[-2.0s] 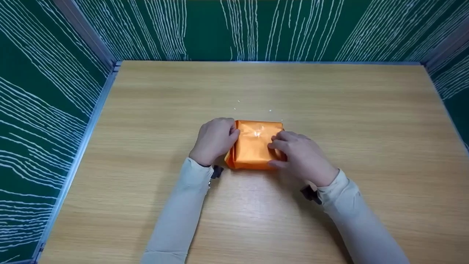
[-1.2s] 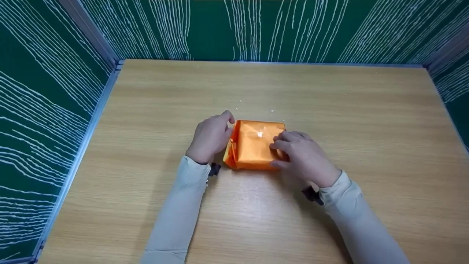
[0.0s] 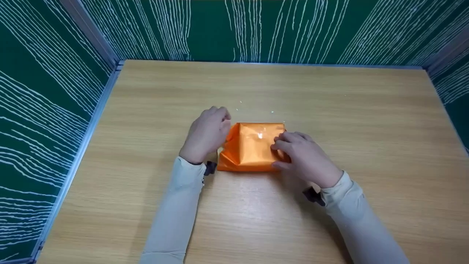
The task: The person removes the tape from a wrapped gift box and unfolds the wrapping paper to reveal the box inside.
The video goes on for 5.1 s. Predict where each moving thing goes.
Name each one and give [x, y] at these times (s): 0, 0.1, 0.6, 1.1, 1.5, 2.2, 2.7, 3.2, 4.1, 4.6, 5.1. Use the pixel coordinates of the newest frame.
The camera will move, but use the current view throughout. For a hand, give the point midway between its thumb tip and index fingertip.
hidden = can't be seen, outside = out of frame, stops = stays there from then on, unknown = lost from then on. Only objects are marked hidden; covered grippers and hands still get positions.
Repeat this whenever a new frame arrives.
left hand: [240, 123] [253, 125] [262, 138] [262, 139] [262, 137] [263, 131] [262, 136] [261, 134] [261, 142] [262, 141] [261, 145]
right hand: [282, 157] [282, 156] [282, 151] [279, 136] [270, 135] [270, 133] [274, 134] [267, 140] [265, 134] [267, 142] [272, 134]

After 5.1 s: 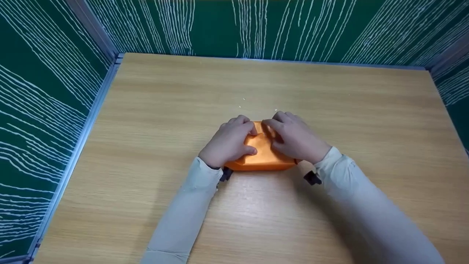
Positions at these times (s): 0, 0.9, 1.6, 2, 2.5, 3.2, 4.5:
left hand: [266, 143] [266, 134] [264, 137] [262, 136] [263, 137] [264, 137] [269, 137]

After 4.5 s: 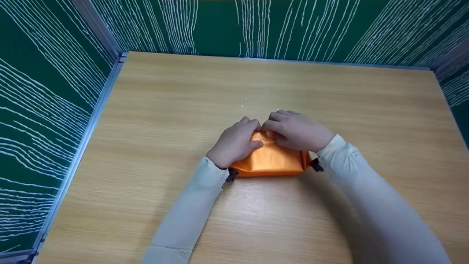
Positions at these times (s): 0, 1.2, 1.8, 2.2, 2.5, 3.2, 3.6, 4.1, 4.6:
left hand: [271, 137] [274, 142] [275, 141] [274, 142] [274, 141] [275, 143] [276, 151] stops

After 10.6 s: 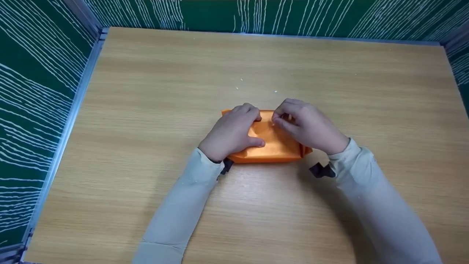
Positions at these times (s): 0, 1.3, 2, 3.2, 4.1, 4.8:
orange wrapping paper with yellow backing: [267, 137] [266, 138] [265, 138] [267, 143] [268, 162] [265, 165]
piece of clear tape: [271, 122] [266, 125] [268, 124] hidden [277, 231] [277, 231]
left hand: [272, 132] [271, 131] [271, 125] [265, 146] [250, 177] [247, 176]
right hand: [283, 120] [278, 118] [287, 116] [310, 132] [311, 138] [306, 118]

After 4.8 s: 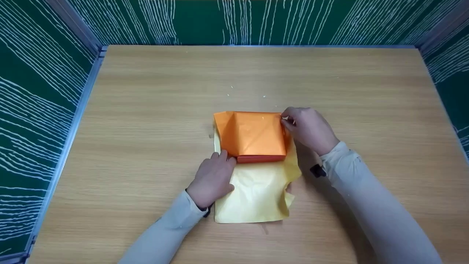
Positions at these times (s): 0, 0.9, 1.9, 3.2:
orange wrapping paper with yellow backing: [255, 165] [257, 164] [260, 143] [260, 146]
left hand: [238, 175] [238, 165] [240, 122] [243, 165]
right hand: [291, 119] [300, 116] [293, 122] [301, 164]

